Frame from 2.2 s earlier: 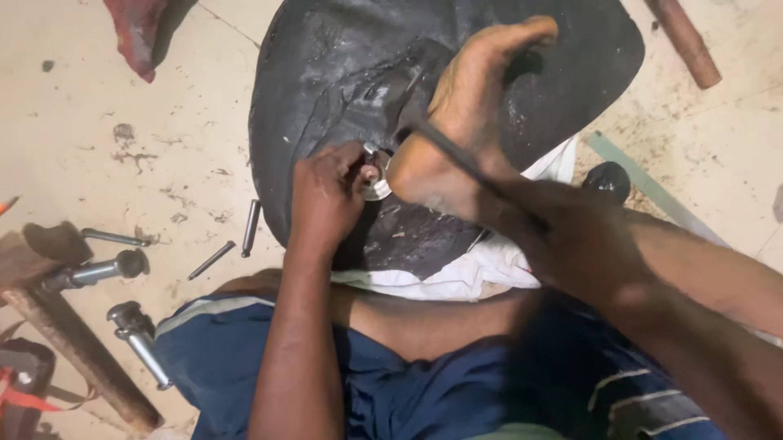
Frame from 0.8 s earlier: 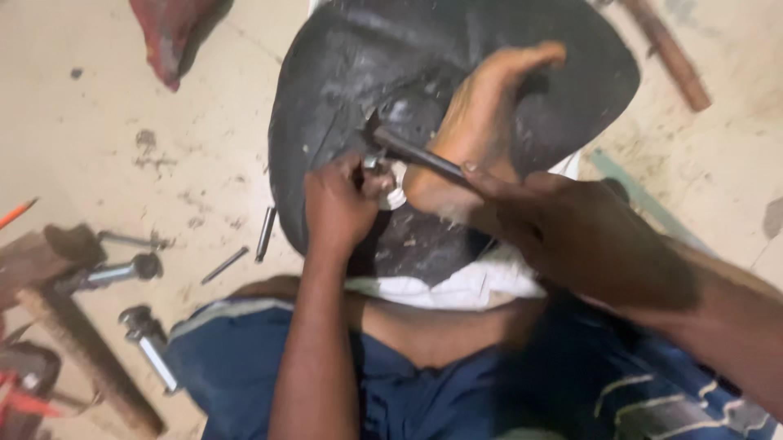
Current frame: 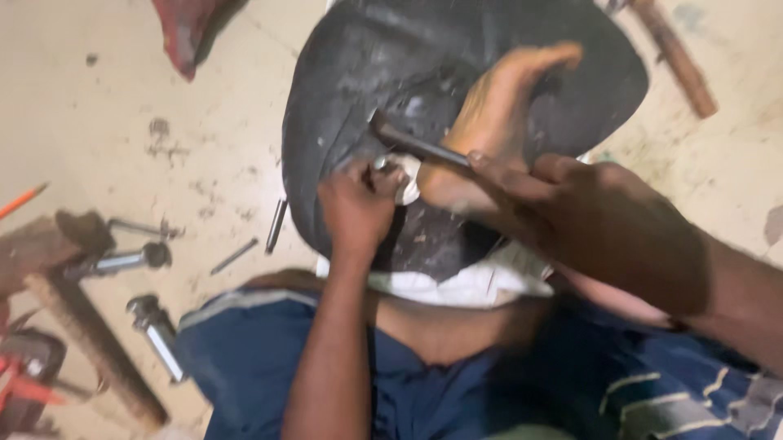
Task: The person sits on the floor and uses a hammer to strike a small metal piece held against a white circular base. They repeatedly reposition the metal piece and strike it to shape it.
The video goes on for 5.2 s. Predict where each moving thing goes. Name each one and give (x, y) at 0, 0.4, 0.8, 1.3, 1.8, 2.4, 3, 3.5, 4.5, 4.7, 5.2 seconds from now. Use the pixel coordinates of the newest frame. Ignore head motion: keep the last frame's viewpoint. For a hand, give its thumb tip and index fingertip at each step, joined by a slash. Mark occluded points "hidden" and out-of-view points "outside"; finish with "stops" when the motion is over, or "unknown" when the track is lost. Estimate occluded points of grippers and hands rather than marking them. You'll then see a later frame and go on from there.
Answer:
small dark-handled hammer: (434, 152) (425, 146) (475, 271) (471, 286) (475, 291) (499, 263) (482, 172) (496, 168) (496, 139) (494, 163) (490, 200)
short steel punch: (382, 167) (384, 171) (358, 155) (382, 179) (341, 172) (400, 160) (402, 160) (401, 164) (400, 162) (382, 158) (395, 168)
left hand: (399, 169)/(379, 171) (403, 176)/(380, 184) (362, 159)/(356, 136) (375, 181)/(371, 173) (355, 177)/(351, 167) (402, 166)/(400, 149) (390, 171)/(397, 153) (398, 171)/(394, 158) (406, 166)/(397, 159) (397, 166)/(390, 159) (392, 169)/(397, 155)
right hand: (519, 223)/(495, 162) (533, 243)/(490, 200) (518, 295)/(503, 255) (508, 329)/(494, 289) (504, 330)/(490, 291) (533, 316)/(526, 279) (539, 223)/(534, 195) (555, 206)/(555, 169) (531, 214)/(530, 167) (529, 213)/(529, 174) (516, 265)/(520, 231)

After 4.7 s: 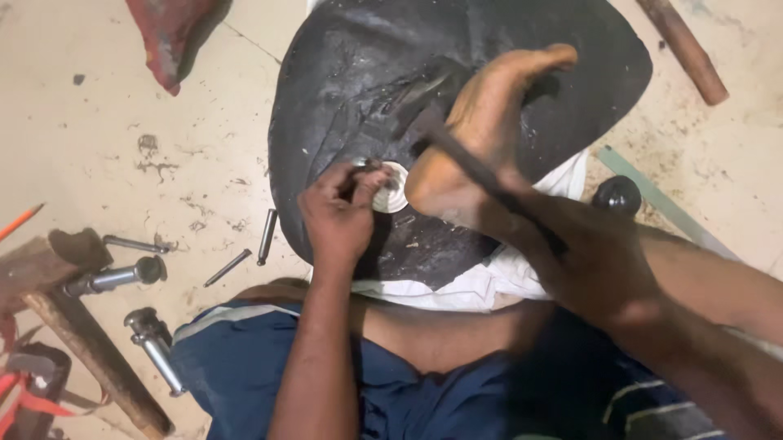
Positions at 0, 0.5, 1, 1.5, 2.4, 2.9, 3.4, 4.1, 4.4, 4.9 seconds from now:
small dark-handled hammer: (477, 171) (477, 208) (449, 206) (442, 212) (524, 228) (445, 205) (444, 197) (441, 191) (461, 193) (485, 230)
short steel punch: (365, 167) (378, 178) (381, 184) (378, 184) (380, 173) (388, 180) (389, 179) (383, 176) (385, 174) (354, 174)
left hand: (381, 175)/(373, 168) (376, 179)/(379, 164) (366, 191)/(385, 170) (366, 188)/(372, 175) (387, 176)/(380, 162) (377, 181)/(382, 159) (384, 179)/(384, 166) (378, 180)/(376, 163) (384, 180)/(379, 165) (367, 176)/(363, 160)
right hand: (517, 224)/(515, 182) (505, 277)/(509, 242) (495, 273)/(495, 254) (492, 272)/(491, 246) (546, 291)/(544, 268) (504, 266)/(496, 237) (505, 266)/(494, 229) (498, 255)/(498, 244) (507, 258)/(501, 234) (512, 298)/(512, 285)

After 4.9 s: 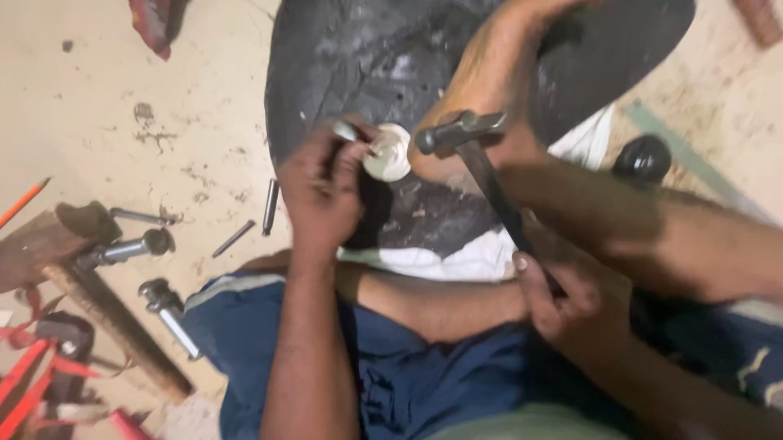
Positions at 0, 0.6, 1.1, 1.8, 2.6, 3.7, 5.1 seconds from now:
small dark-handled hammer: (495, 196) (482, 265) (471, 246) (471, 246) (471, 246) (471, 246) (479, 201)
short steel punch: (355, 137) (372, 174) (415, 423) outside (416, 347) (356, 167) (392, 135)
round silver-white ridged disc: (388, 152) (397, 148) (528, 420) (517, 406) (468, 325) (382, 138) (387, 148)
left hand: (368, 140)/(363, 122) (382, 165)/(389, 150) (486, 409)/(475, 364) outside/(491, 373) (461, 342)/(467, 288) (393, 165)/(358, 141) (388, 135)/(385, 130)
right hand: (523, 266)/(523, 253) (501, 267)/(501, 233) outside/(571, 394) (545, 394)/(532, 361) (482, 369)/(466, 298) (398, 160)/(376, 104) (481, 219)/(490, 172)

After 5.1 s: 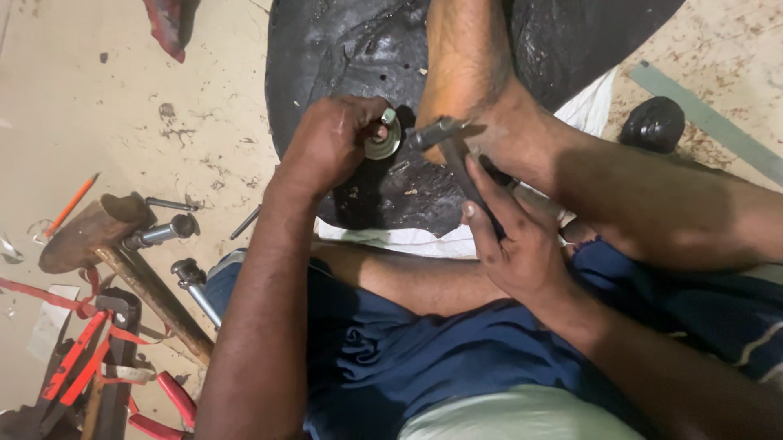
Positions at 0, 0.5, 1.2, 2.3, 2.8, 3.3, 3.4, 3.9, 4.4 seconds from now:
small dark-handled hammer: (467, 186) (505, 148) (459, 120) (466, 41) (450, 38) (422, 56) (401, 101) stops
short steel punch: (387, 122) (387, 120) (383, 113) (384, 107) (379, 104) (375, 106) (376, 115) (374, 110) (369, 113)
left hand: (381, 122)/(380, 117) (383, 124)/(381, 115) (381, 123)/(377, 113) (392, 111)/(378, 114) (395, 112)/(375, 102) (397, 111)/(373, 120) (387, 107)/(372, 110) stops
right hand: (470, 204)/(475, 155) (441, 185)/(434, 141) (484, 151)/(476, 94) (468, 99)/(440, 52) (448, 96)/(427, 44) (421, 106)/(389, 49) (427, 107)/(398, 51) (416, 108)/(380, 57) (422, 117)/(393, 74)

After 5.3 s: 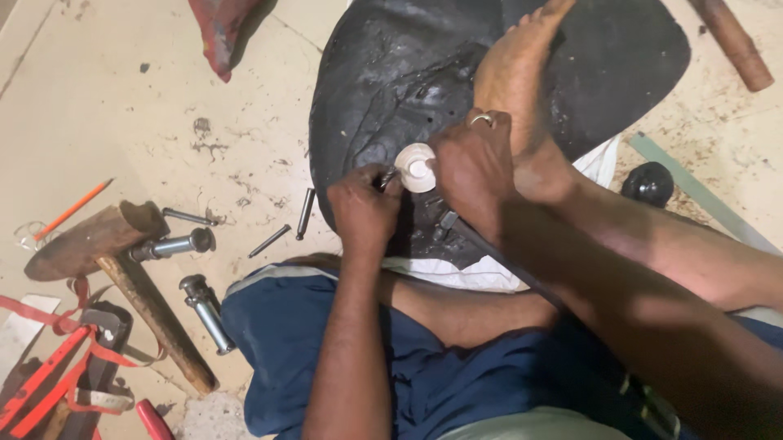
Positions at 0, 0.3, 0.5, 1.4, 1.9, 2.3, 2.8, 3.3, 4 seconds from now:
small dark-handled hammer: (499, 259) (499, 259) (499, 259) (511, 227) (492, 189) (578, 179) (548, 164) (528, 153) (493, 163)
short steel punch: (387, 178) (396, 191) (378, 180) (426, 160) (428, 164) (425, 160) (421, 158) (417, 151) (416, 147)
left hand: (397, 181)/(384, 173) (411, 190)/(394, 191) (393, 189)/(382, 183) (426, 163)/(427, 153) (418, 165)/(424, 156) (416, 162)/(418, 154) (415, 165)/(413, 154) (412, 160)/(415, 146) (418, 157)/(408, 151)
right hand: (430, 163)/(440, 156) (422, 150)/(410, 147) (416, 167)/(394, 134) (518, 257)/(524, 223) (510, 241)/(517, 202) (540, 234)/(532, 219) (535, 213)/(547, 181) (538, 182)/(538, 131) (510, 186)/(495, 142)

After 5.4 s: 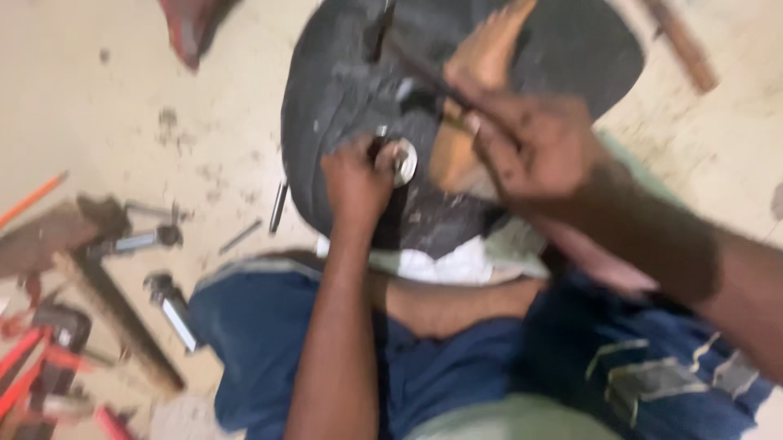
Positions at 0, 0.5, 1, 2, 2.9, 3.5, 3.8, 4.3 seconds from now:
small dark-handled hammer: (438, 83) (415, 87) (398, 98) (481, 268) stops
short steel punch: (382, 139) (380, 143) (374, 149) (394, 175) (429, 362) (431, 347) (427, 350) (417, 363)
round silver-white ridged disc: (396, 161) (398, 158) (396, 159) (395, 158) (507, 364) (501, 361) (495, 356) (491, 381)
left hand: (399, 143)/(378, 136) (396, 143)/(381, 147) (394, 147)/(374, 150) (401, 177)/(389, 151) (468, 366)/(474, 352) (466, 348)/(476, 342) (461, 347)/(473, 339) (460, 367)/(456, 340)
right hand: (456, 140)/(425, 97) (457, 147)/(417, 101) (451, 160)/(413, 117) (503, 284)/(484, 279) (536, 365)/(513, 322) (523, 377)/(499, 336) (520, 370)/(499, 336) (518, 392)/(491, 343)

